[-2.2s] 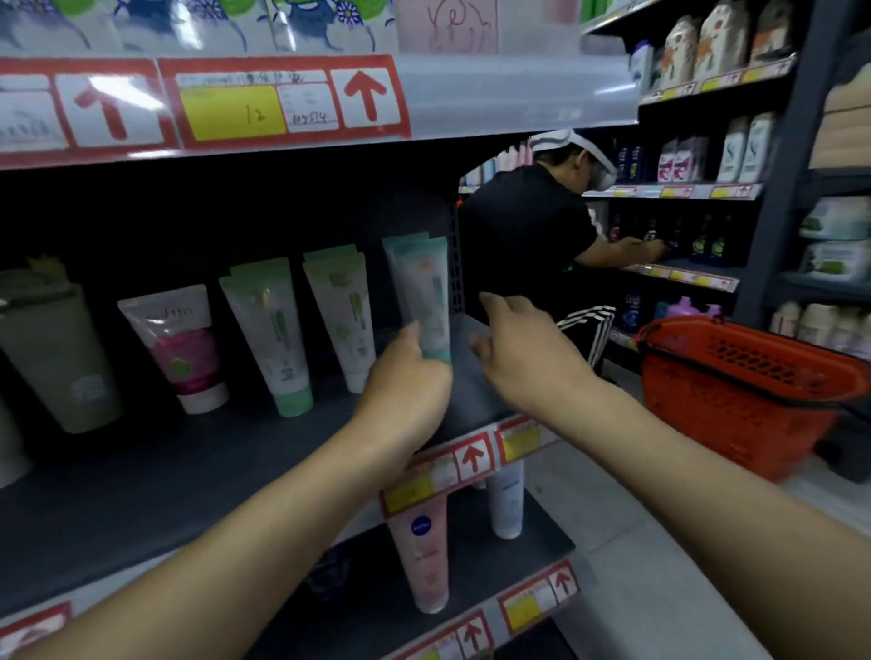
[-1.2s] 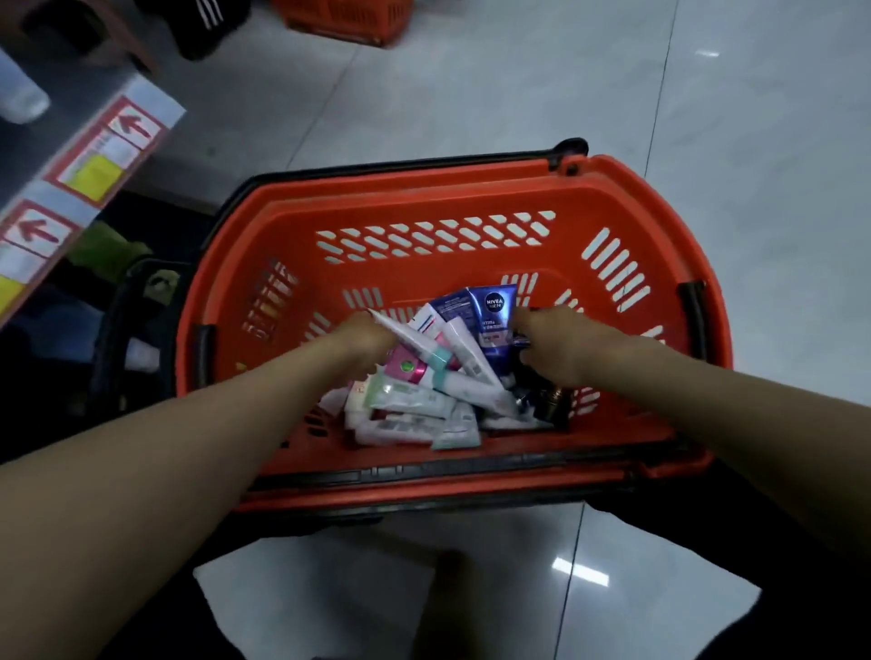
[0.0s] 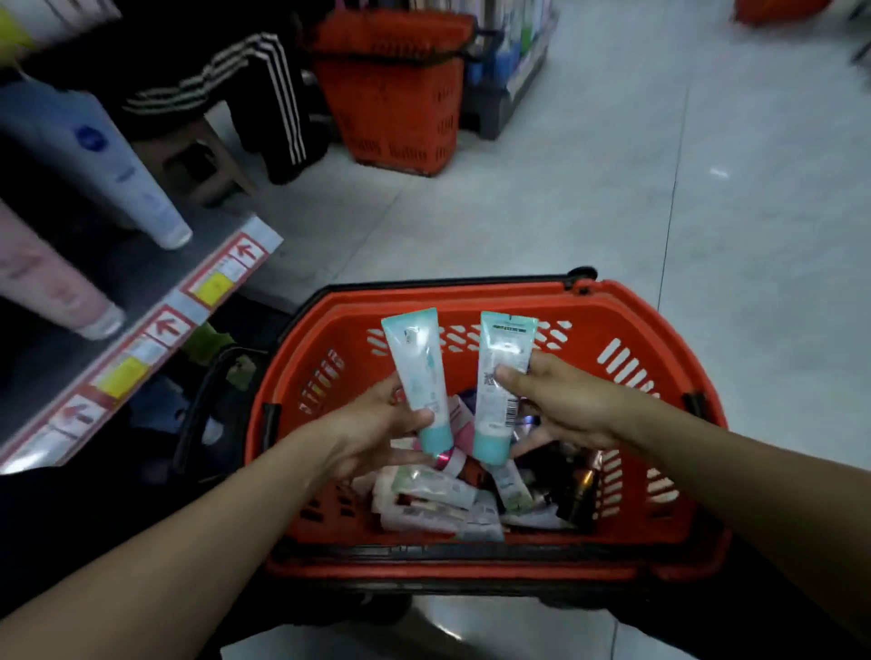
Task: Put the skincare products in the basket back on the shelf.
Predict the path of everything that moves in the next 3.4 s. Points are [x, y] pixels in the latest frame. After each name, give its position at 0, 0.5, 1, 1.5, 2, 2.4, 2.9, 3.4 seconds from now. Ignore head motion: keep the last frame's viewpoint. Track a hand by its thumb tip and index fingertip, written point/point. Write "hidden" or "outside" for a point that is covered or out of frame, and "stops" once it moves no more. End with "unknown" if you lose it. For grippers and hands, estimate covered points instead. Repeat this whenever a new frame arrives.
white tube with teal cap: [419, 378] outside outside outside outside stops
white tube with teal cap: [501, 385] [97, 27] outside outside outside outside outside outside
left hand: [432, 422]/[442, 386] [77, 123]/[106, 70] outside outside outside outside outside [243, 236]/[190, 159]
right hand: [493, 370]/[474, 366] [112, 76]/outside outside outside outside outside outside [291, 223]/[308, 126]

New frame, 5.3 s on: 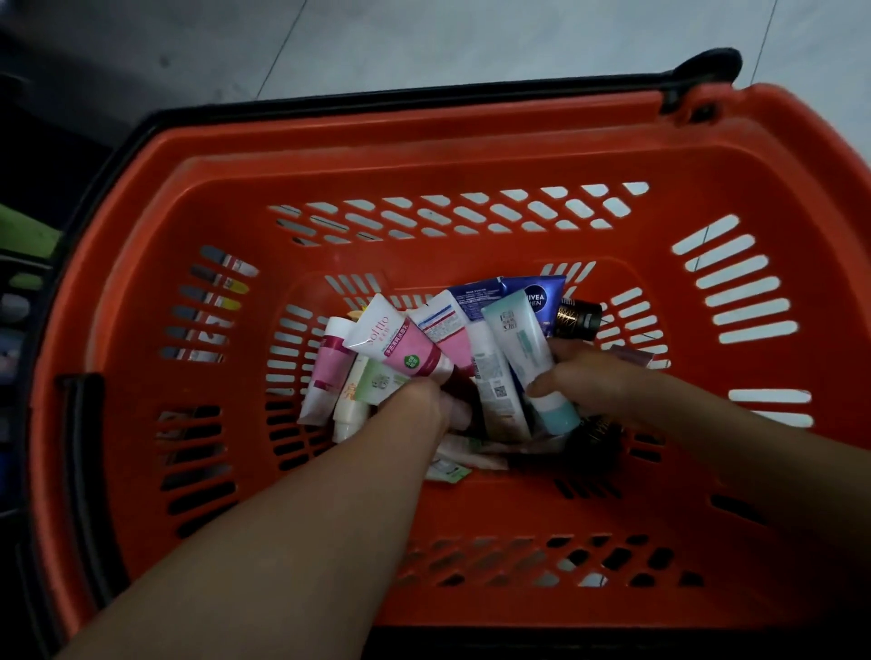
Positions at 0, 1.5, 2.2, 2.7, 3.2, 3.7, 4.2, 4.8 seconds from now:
pink Softto tube with green dot: [397, 340] [397, 340] [397, 340] [397, 340] [397, 340] [397, 340] [397, 340] [376, 369]
pink Softto tube with blue dot: [448, 331] [448, 331] [448, 331] [448, 331] [448, 331] [448, 331] [448, 331] [404, 371]

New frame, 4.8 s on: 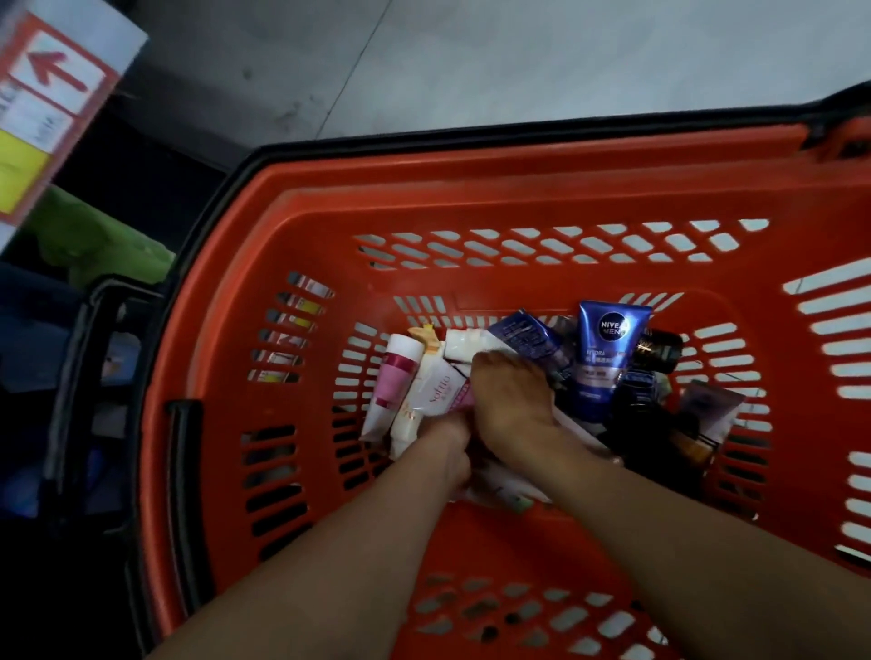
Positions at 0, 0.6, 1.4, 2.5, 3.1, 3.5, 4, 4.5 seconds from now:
pink Softto tube with green dot: [438, 391] [439, 385] [370, 263] hidden hidden hidden hidden hidden
pink Softto tube with blue dot: [467, 395] [484, 383] [597, 235] hidden hidden hidden hidden hidden
left hand: [478, 398]/[484, 402] [456, 404]/[467, 401] [408, 328]/[393, 213] unknown
right hand: [484, 386]/[479, 356] [508, 414]/[499, 412] [487, 359]/[504, 174] unknown

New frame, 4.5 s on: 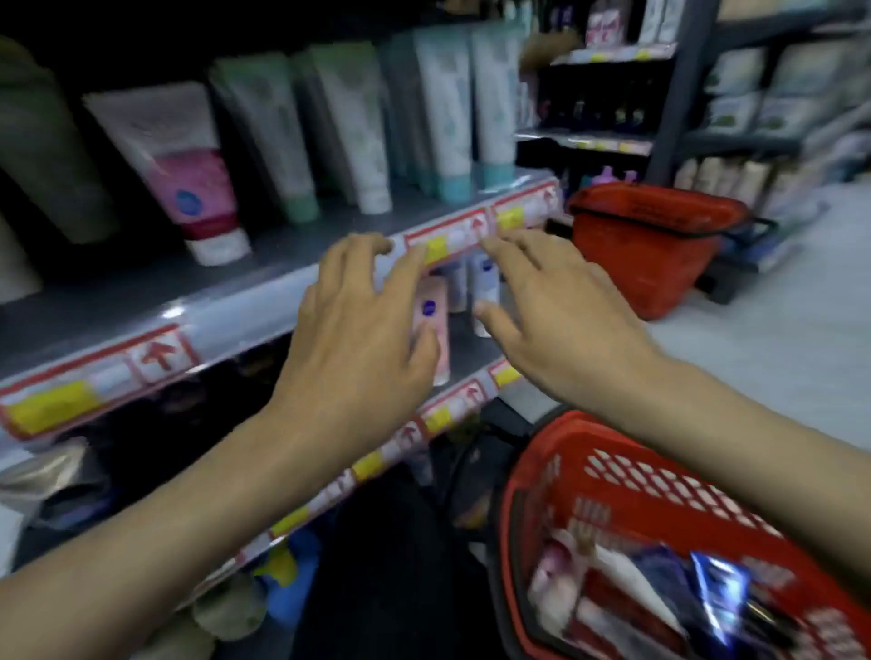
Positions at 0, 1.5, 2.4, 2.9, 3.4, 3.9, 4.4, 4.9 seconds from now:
cream tube with orange tag: hidden [577, 547] [666, 590] [690, 556] [607, 392] [410, 221] [75, 80] [34, 115]
white and green tube: hidden [640, 627] [744, 624] [751, 620] [658, 444] [502, 267] [300, 116] [281, 151]
left hand: [424, 327]/[411, 255] [587, 587]/[591, 577] [666, 562]/[694, 563] [712, 558]/[682, 552] [615, 432]/[602, 398] [418, 297]/[397, 249] [134, 179]/[90, 119] [68, 207]/[36, 143]
right hand: [475, 300]/[488, 231] [642, 635]/[624, 616] [726, 554]/[685, 569] [712, 573]/[695, 542] [659, 409]/[626, 396] [493, 230]/[466, 206] [291, 86]/[281, 58] [274, 130]/[266, 106]

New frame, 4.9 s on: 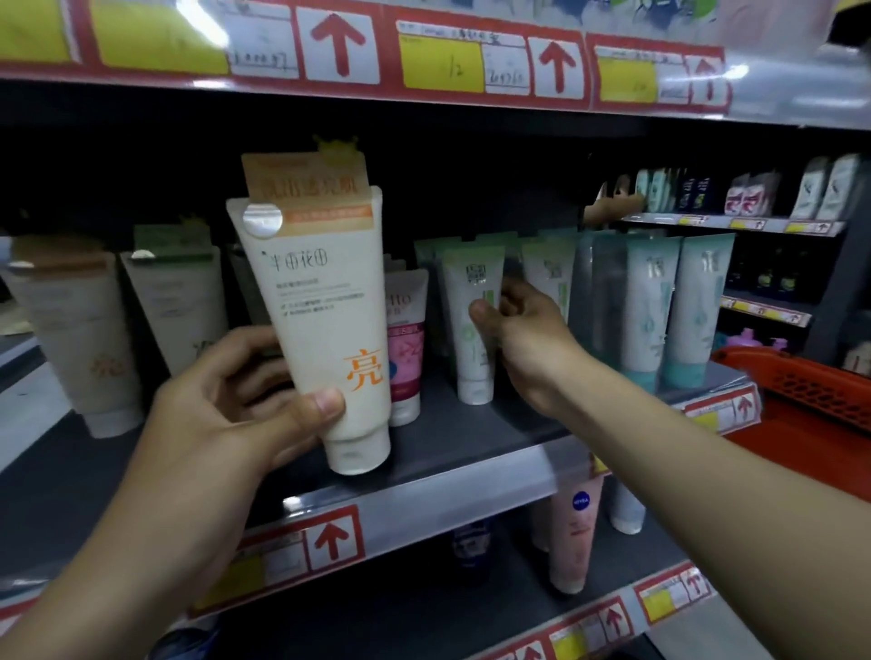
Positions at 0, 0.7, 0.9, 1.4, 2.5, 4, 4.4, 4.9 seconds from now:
cream tube with orange tag: [324, 313] [198, 351] [83, 386] [67, 361] hidden hidden hidden hidden
blue Nivea Men tube: outside outside outside outside outside outside outside [596, 657]
left hand: [334, 411]/[320, 340] [167, 449]/[160, 379] [68, 472]/[78, 400] [45, 436]/[58, 391] outside outside outside [574, 642]/[594, 610]
right hand: [474, 307]/[471, 285] [171, 479]/[180, 412] [71, 497]/[91, 438] [56, 454]/[86, 412] outside outside outside outside/[679, 629]

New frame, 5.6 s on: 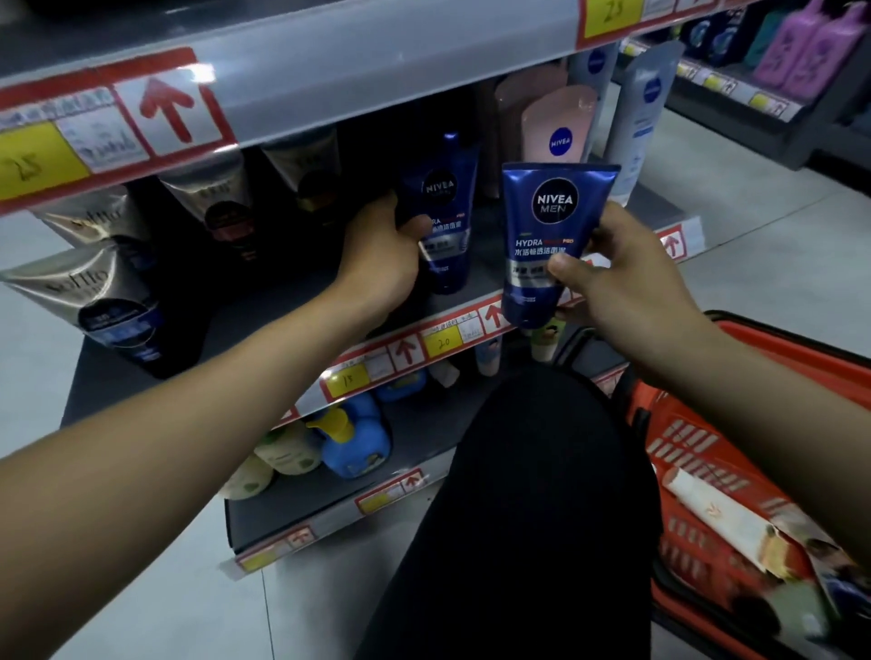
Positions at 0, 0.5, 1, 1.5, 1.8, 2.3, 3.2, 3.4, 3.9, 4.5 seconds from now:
blue Nivea Men tube: [440, 218] [434, 161] [434, 161] [434, 161] [434, 161] hidden hidden hidden hidden hidden
blue Nivea Men tube: [547, 242] [468, 232] [444, 216] [459, 227] [457, 218] stops
cream tube with orange tag: [728, 520] [728, 520] [728, 520] [728, 520] [728, 520] [728, 520] [750, 517] [752, 534] [736, 523] outside
silver and black cleanser tube: [842, 558] [842, 558] [842, 558] [842, 558] [842, 558] [842, 558] [842, 558] [833, 544] [848, 560] outside
left hand: [421, 212]/[424, 191] [412, 240]/[395, 209] [408, 237]/[409, 212] [438, 256]/[434, 241] [479, 299]/[452, 233] [841, 430]/[836, 347] [702, 496]/[719, 480] [721, 510]/[717, 492] [724, 544]/[726, 525] outside
right hand: [555, 253]/[554, 219] [477, 244]/[476, 209] [458, 229]/[458, 194] [467, 241]/[467, 212] [561, 282]/[583, 227] outside [786, 548]/[773, 554] outside [866, 583]/[864, 576] outside

